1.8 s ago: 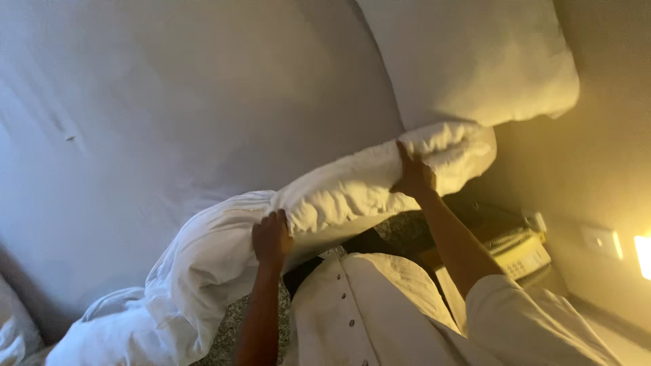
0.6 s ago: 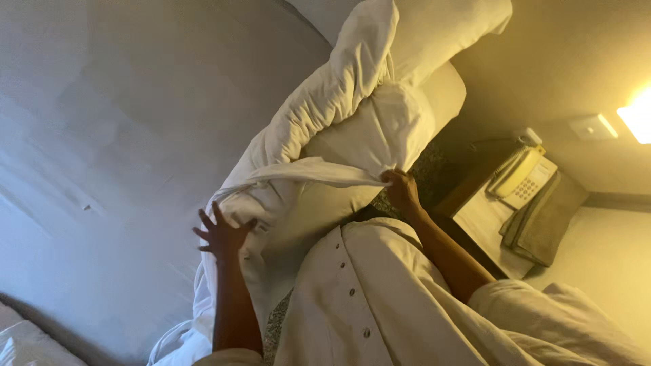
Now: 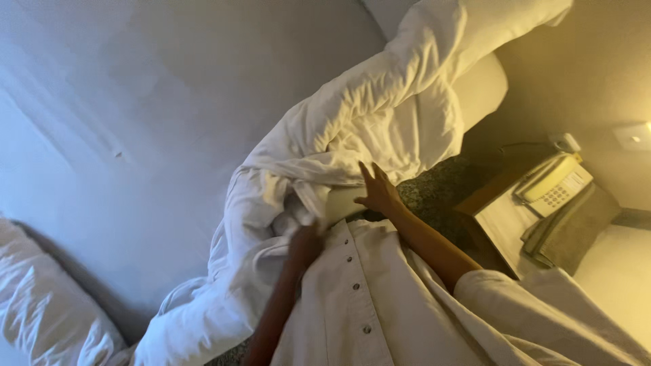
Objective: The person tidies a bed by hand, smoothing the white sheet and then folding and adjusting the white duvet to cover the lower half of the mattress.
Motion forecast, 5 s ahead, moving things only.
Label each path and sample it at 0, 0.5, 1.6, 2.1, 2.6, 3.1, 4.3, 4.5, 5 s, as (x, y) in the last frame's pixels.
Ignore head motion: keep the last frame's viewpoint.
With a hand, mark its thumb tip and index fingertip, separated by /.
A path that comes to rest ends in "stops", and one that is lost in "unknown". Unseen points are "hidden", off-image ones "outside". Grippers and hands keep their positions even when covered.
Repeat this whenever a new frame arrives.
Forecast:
white duvet: (275, 183) (259, 207) (287, 204) (281, 215) (289, 226) (276, 237) (261, 280) (264, 276) (251, 283)
left hand: (325, 236)/(319, 222) (300, 258)/(297, 243) (289, 254)/(282, 251) (320, 268)/(307, 254) (335, 300)/(326, 298) (375, 283)/(373, 277) (264, 365)/(275, 354) (254, 341)/(237, 346) (296, 355)/(296, 346)
right hand: (355, 201)/(360, 161) (322, 174)/(319, 168) (377, 197)/(373, 191) (370, 202)/(362, 192) (394, 207)/(394, 210) (349, 279)/(345, 272) (308, 347)/(293, 349) outside/(313, 365) outside/(254, 339)

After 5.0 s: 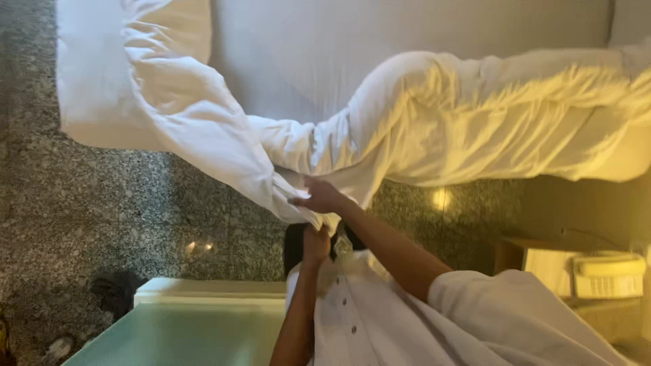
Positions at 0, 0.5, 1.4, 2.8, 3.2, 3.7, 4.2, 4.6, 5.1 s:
white duvet: (346, 132) (319, 150) (288, 152) (170, 116) (189, 124) (247, 139) (237, 93) (228, 100) (181, 89)
left hand: (328, 220)/(326, 218) (244, 212)/(225, 195) (203, 210)/(206, 199) (60, 111)/(75, 92) (68, 124)/(79, 118) (163, 94)/(183, 91) (112, 87)/(109, 82) (119, 65)/(104, 40) (81, 93)/(86, 84)
right hand: (288, 201)/(301, 181) (260, 230)/(252, 222) (163, 134)/(185, 123) (49, 149)/(46, 133) (144, 153)/(177, 164) (213, 143)/(243, 137) (219, 52)/(235, 34) (186, 94)/(220, 107) (99, 57)/(138, 90)

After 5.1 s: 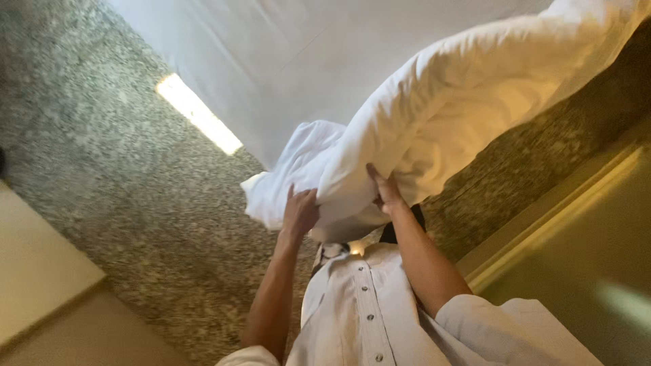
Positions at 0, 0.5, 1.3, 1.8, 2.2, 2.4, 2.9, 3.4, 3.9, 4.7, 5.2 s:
white duvet: (417, 122) (404, 134) (364, 140) (359, 145) (342, 144) (332, 138) (337, 117) (328, 105) (338, 102) (334, 107) (329, 104)
left hand: (319, 205)/(317, 195) (299, 164)/(292, 169) (258, 161)/(254, 132) (259, 147)/(257, 135) (236, 130)/(238, 134) (222, 102)/(220, 110) (225, 85)/(239, 59) (213, 90)/(213, 84) (209, 112)/(219, 92) (188, 72)/(184, 77) (266, 171)/(254, 162)
right hand: (362, 153)/(376, 158) (323, 186)/(329, 182) (235, 162)/(255, 161) (204, 196)/(246, 176) (235, 136)/(281, 151) (224, 119)/(267, 142) (115, 84)/(145, 73) (212, 75)/(246, 93) (217, 69)/(253, 100) (244, 176)/(250, 185) (296, 209)/(316, 196)

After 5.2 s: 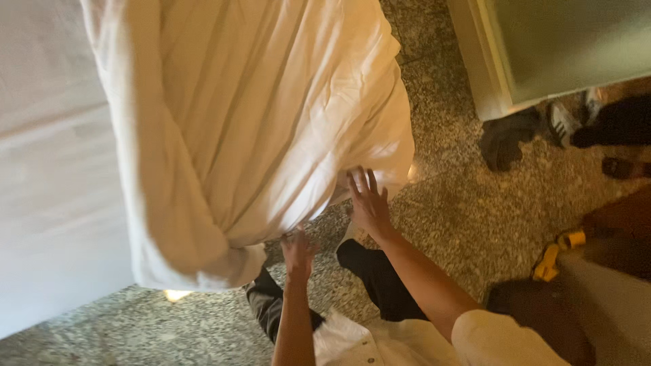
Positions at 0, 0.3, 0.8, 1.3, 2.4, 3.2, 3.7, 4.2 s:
white duvet: (254, 122) (252, 136) (271, 143) (254, 136) (261, 98) (237, 84) (246, 86) (239, 119)
left hand: (301, 218)/(285, 228) (287, 214)/(285, 216) (299, 258)/(306, 266) (333, 257)/(335, 257) (204, 225)/(178, 230) (151, 242)/(151, 243) (162, 243)/(170, 249) (130, 245)/(153, 252)
right hand: (353, 203)/(347, 175) (354, 170)/(349, 166) (453, 248)/(450, 239) (394, 231)/(390, 218) (276, 206)/(287, 201) (166, 231)/(193, 208) (181, 241)/(204, 217) (167, 250)/(202, 224)

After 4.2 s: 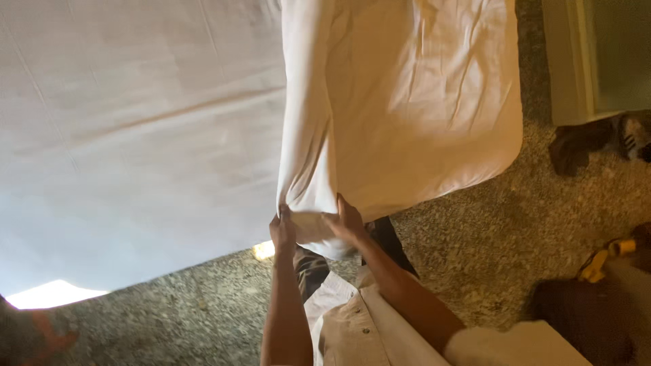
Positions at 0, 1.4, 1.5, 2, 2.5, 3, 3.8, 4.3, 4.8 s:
white duvet: (387, 107) (365, 102) (361, 103) (362, 97) (372, 75) (397, 63) (397, 53) (389, 55) (383, 61)
left hand: (280, 206)/(291, 215) (249, 158)/(258, 167) (249, 160)/(257, 169) (251, 168)/(255, 181) (310, 203)/(284, 200) (342, 226)/(340, 201) (324, 220)/(306, 203) (297, 198)/(289, 195) (281, 208)/(281, 204)
right hand: (318, 214)/(336, 195) (295, 221)/(312, 196) (302, 224)/(322, 200) (310, 212)/(321, 211) (312, 205)/(331, 205) (328, 183)/(357, 169) (310, 197)/(344, 182) (301, 216)/(324, 194) (302, 238)/(320, 212)

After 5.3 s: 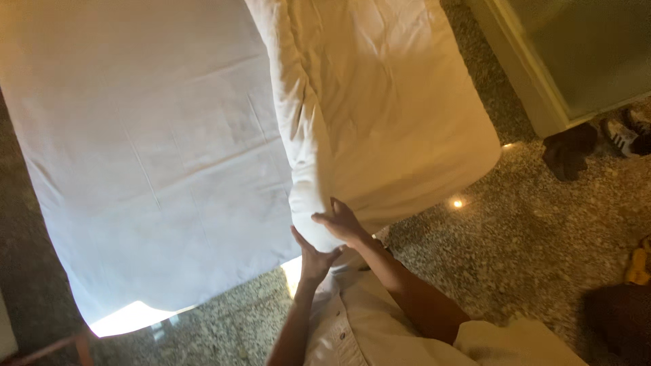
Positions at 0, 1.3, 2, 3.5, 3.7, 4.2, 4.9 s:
white duvet: (371, 112) (391, 139) (390, 189) (369, 205) (371, 208) (380, 205) (379, 194)
left hand: (349, 246)/(294, 225) (390, 262)/(367, 264) (356, 305)/(302, 291) (319, 310)/(325, 317) (317, 318)/(321, 317) (320, 304)/(295, 300) (327, 311)/(330, 309)
right hand: (312, 215)/(327, 201) (383, 224)/(376, 234) (324, 305)/(325, 271) (347, 319)/(348, 298) (349, 323)/(345, 298) (329, 355)/(313, 314) (330, 302)/(322, 283)

